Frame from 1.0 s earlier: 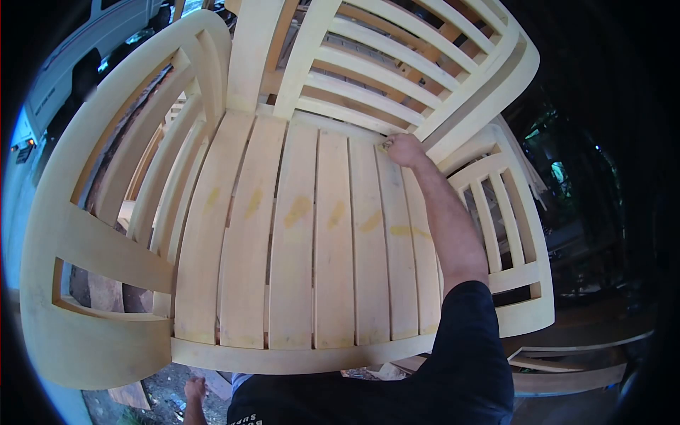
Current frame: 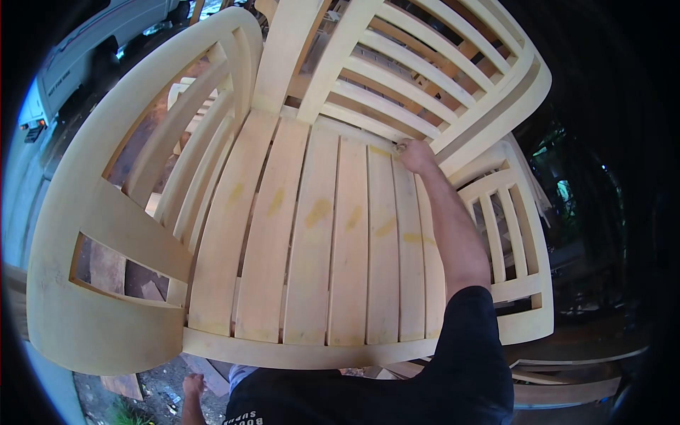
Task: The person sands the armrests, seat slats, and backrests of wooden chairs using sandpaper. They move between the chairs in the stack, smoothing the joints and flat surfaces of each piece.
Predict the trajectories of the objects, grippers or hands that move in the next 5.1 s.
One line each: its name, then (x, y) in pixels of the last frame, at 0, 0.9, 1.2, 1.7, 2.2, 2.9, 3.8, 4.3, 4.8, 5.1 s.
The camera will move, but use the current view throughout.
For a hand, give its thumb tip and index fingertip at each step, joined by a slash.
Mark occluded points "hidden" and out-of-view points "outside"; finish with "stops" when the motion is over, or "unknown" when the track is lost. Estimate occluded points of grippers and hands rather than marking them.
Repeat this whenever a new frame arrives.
flat yellow-stained putty scraper: (401, 148) (354, 150) (375, 142) (351, 132) (330, 124) (345, 124) (337, 125) (297, 112) (300, 124) (301, 114)
right hand: (405, 154)/(398, 146) (363, 156)/(350, 147) (381, 145)/(375, 139) (354, 136)/(351, 135) (340, 130)/(325, 121) (352, 128)/(338, 121) (345, 130)/(341, 125) (306, 118)/(294, 111) (310, 128)/(298, 120) (307, 118)/(299, 111)

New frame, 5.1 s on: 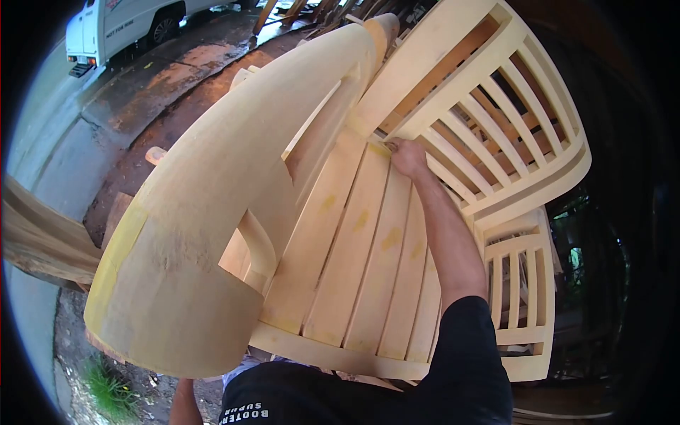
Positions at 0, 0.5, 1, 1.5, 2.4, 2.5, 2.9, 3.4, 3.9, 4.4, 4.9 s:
flat yellow-stained putty scraper: (390, 146) (383, 145) (351, 133) (366, 128) (410, 207) (419, 235) (453, 352) (444, 412) (435, 419) outside outside
left hand: (196, 357)/(198, 362) (200, 359)/(201, 364) (198, 362)/(199, 366) (192, 354)/(193, 356) (185, 350)/(187, 353) (185, 347)/(187, 350) (194, 332)/(191, 339) (278, 385)/(281, 377) (457, 402)/(457, 400) (522, 349)/(525, 330) (516, 349)/(525, 321)
right hand: (395, 152)/(387, 143) (388, 148)/(378, 142) (357, 142)/(349, 133) (375, 132)/(366, 123) (418, 215)/(411, 199) (430, 243)/(424, 227) (463, 359)/(465, 341) (445, 417)/(448, 405) (433, 424)/(438, 416) outside outside

